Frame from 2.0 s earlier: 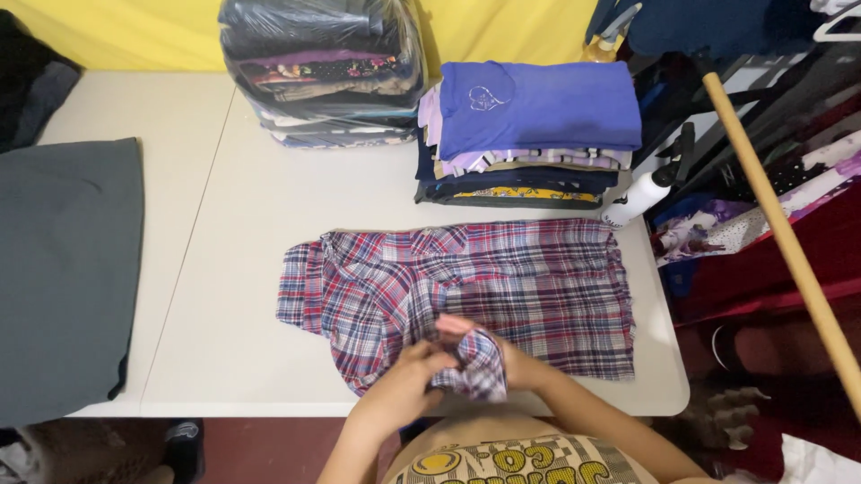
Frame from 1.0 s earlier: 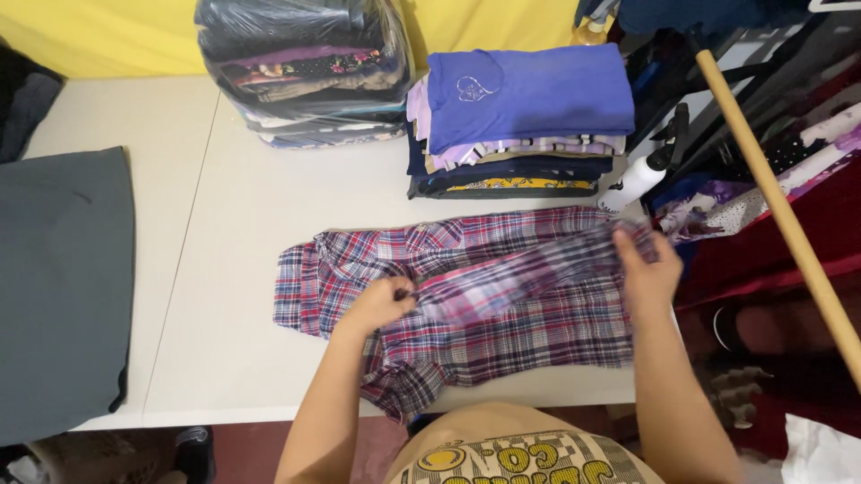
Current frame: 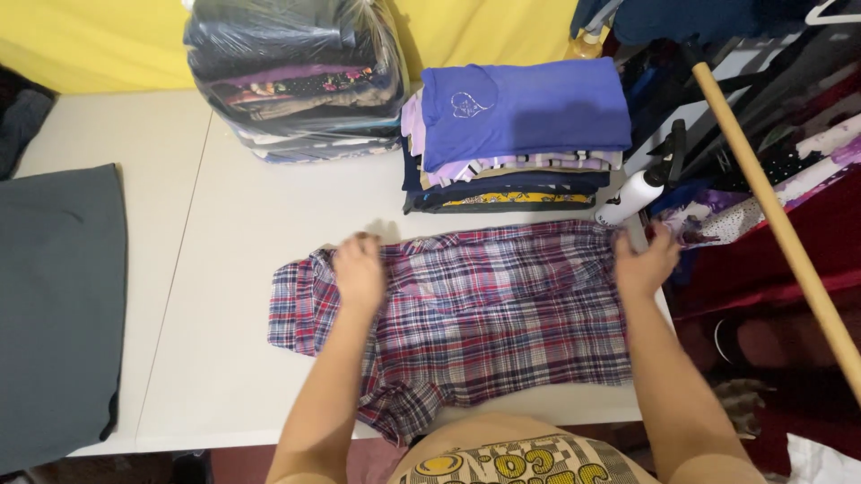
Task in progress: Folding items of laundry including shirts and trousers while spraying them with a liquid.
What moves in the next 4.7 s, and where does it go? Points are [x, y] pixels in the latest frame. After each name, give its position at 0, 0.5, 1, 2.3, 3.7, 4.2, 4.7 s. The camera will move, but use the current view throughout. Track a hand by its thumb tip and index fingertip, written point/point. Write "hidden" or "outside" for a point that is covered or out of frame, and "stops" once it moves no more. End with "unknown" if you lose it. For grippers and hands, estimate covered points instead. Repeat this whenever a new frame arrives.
red and blue plaid shirt: [464, 315] [457, 306] [456, 301] [452, 274] stops
left hand: [377, 245]/[372, 243] [464, 413]/[460, 347] [384, 400]/[398, 357] [374, 327]/[364, 317] [352, 291]/[357, 290] [329, 331]/[336, 338] [363, 326]/[350, 297]
right hand: [618, 236]/[653, 223] [503, 383]/[496, 335] [574, 355]/[571, 319] [530, 295]/[530, 284] [409, 324]/[407, 325] [492, 290]/[481, 279] [535, 355]/[543, 315]

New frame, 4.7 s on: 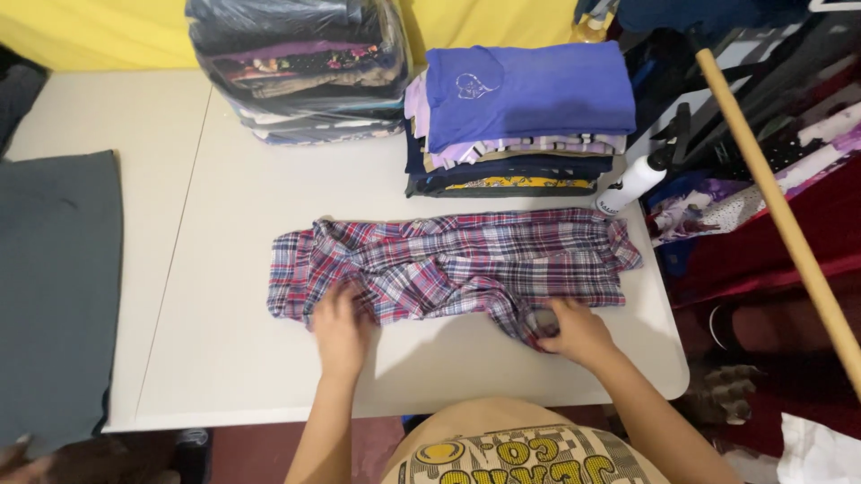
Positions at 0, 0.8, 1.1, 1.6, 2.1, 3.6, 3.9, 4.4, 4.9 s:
red and blue plaid shirt: [453, 266] [459, 268] [458, 271] [459, 269] [463, 277] [461, 265] [461, 261] [455, 265] [486, 280]
left hand: [367, 317]/[354, 287] [370, 295]/[364, 286] [367, 297]/[365, 285] [361, 298]/[364, 283] [355, 314]/[358, 301] [421, 258]/[417, 253] [408, 242]/[403, 235] [437, 288]/[423, 257] [473, 309]/[458, 276]
right hand: [539, 348]/[547, 308] [613, 338]/[608, 302] [588, 351]/[605, 333] [651, 328]/[646, 318] [672, 304]/[668, 299] [573, 274]/[578, 264] [581, 249]/[592, 227] [566, 250]/[601, 249] [626, 249]/[649, 252]

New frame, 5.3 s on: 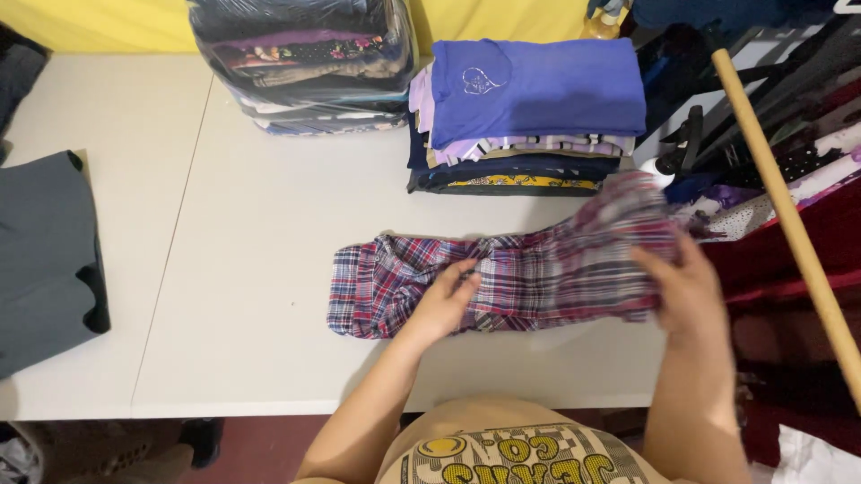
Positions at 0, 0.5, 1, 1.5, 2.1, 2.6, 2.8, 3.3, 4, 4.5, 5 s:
red and blue plaid shirt: [511, 280] [444, 275] [427, 281] [428, 280] [422, 284] [434, 290] [427, 273] [430, 243] [513, 71] [512, 101] [508, 106]
left hand: [477, 279]/[474, 263] [418, 264]/[414, 261] [364, 286]/[345, 269] [447, 288]/[431, 257] [413, 293]/[392, 274] [398, 231]/[416, 249] [399, 209]/[420, 227] [371, 209]/[399, 217] [407, 40]/[443, 55] [428, 65]/[421, 63] [471, 38]/[474, 4]
right hand: [640, 255]/[657, 223] [421, 333]/[405, 298] [467, 283]/[470, 256] [460, 288]/[461, 258] [487, 268]/[526, 244] [490, 334]/[474, 334] [502, 329]/[490, 335] [508, 254]/[510, 267] [615, 34]/[636, 20] [605, 76]/[629, 64] [569, 58]/[587, 42]

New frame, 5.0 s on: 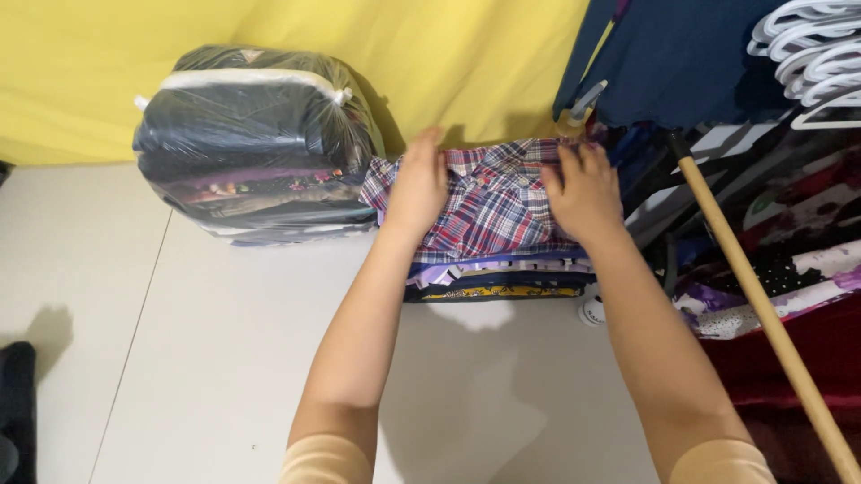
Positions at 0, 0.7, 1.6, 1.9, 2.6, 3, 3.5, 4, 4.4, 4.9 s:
red and blue plaid shirt: [487, 202] [496, 206] [501, 217] stops
left hand: [439, 161]/[440, 129] [464, 166]/[469, 162] [505, 231]/[495, 189] [484, 220]/[462, 185] [428, 310]/[407, 283] [461, 411]/[440, 369] outside/[519, 448] outside outside outside
right hand: [543, 169]/[562, 148] [540, 190]/[554, 170] [543, 191]/[559, 165] [556, 184]/[576, 153] [562, 287]/[608, 267] [513, 419]/[535, 391] outside outside outside outside

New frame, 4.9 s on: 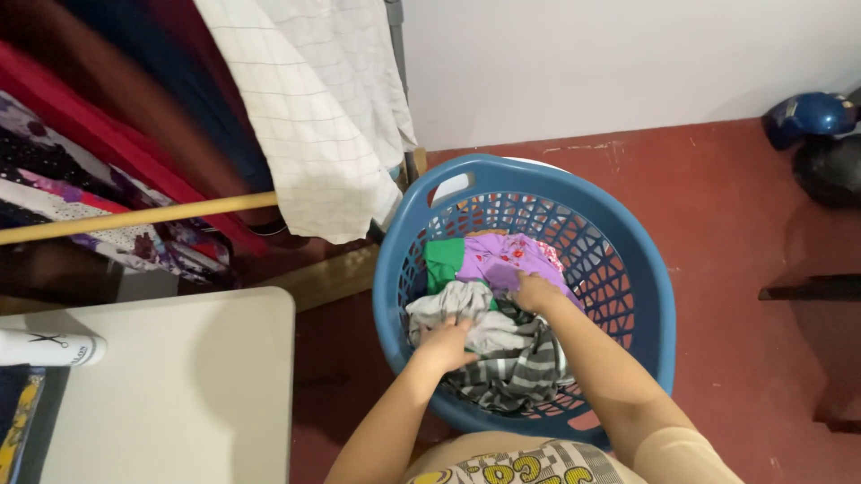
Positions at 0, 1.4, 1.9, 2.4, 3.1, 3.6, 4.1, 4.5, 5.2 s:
green long-sleeved shirt: [444, 262] [444, 262] [480, 335] [475, 323] [511, 252] [613, 228] [375, 262] [174, 398] [203, 459]
light grey garment: [464, 316] [547, 197] [469, 299] [469, 299] [469, 299] [469, 299] [469, 299] [469, 299] hidden
left hand: [478, 359]/[471, 324] [398, 202]/[386, 188] [470, 343]/[460, 307] [455, 284]/[465, 283] [431, 338]/[430, 265] [454, 379]/[464, 351] outside/[189, 474] outside outside
right hand: [513, 293]/[521, 274] [631, 157]/[637, 147] [535, 238]/[532, 220] [520, 344]/[495, 287] [620, 196]/[609, 226] [846, 215]/[813, 277] [519, 111]/[517, 140] [258, 155]/[235, 173] [194, 355]/[179, 334]

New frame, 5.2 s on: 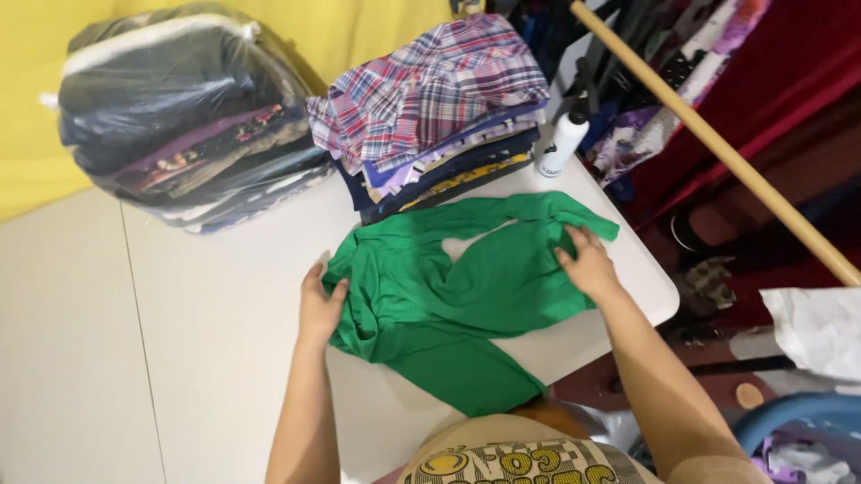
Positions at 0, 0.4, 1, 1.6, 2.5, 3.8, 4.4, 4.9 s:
green long-sleeved shirt: [460, 289] [464, 290] [459, 294] [447, 298] [448, 312] [458, 300] [432, 276] [437, 264]
white spray bottle with black trigger: [565, 138] [565, 138] [555, 151] [534, 181] [494, 305] [602, 301] [617, 215] [501, 308]
left hand: [345, 280]/[318, 264] [359, 275]/[338, 271] [320, 298]/[292, 291] [342, 324]/[313, 319] [346, 308]/[351, 306] [369, 328]/[342, 318] [310, 294]/[276, 274] [395, 343]/[373, 343]
right hand: [558, 251]/[565, 228] [550, 242]/[552, 237] [544, 136]/[593, 88] [527, 157]/[541, 147] [450, 312]/[458, 296] [562, 289]/[578, 269] [590, 184]/[619, 149] [475, 326]/[475, 301]

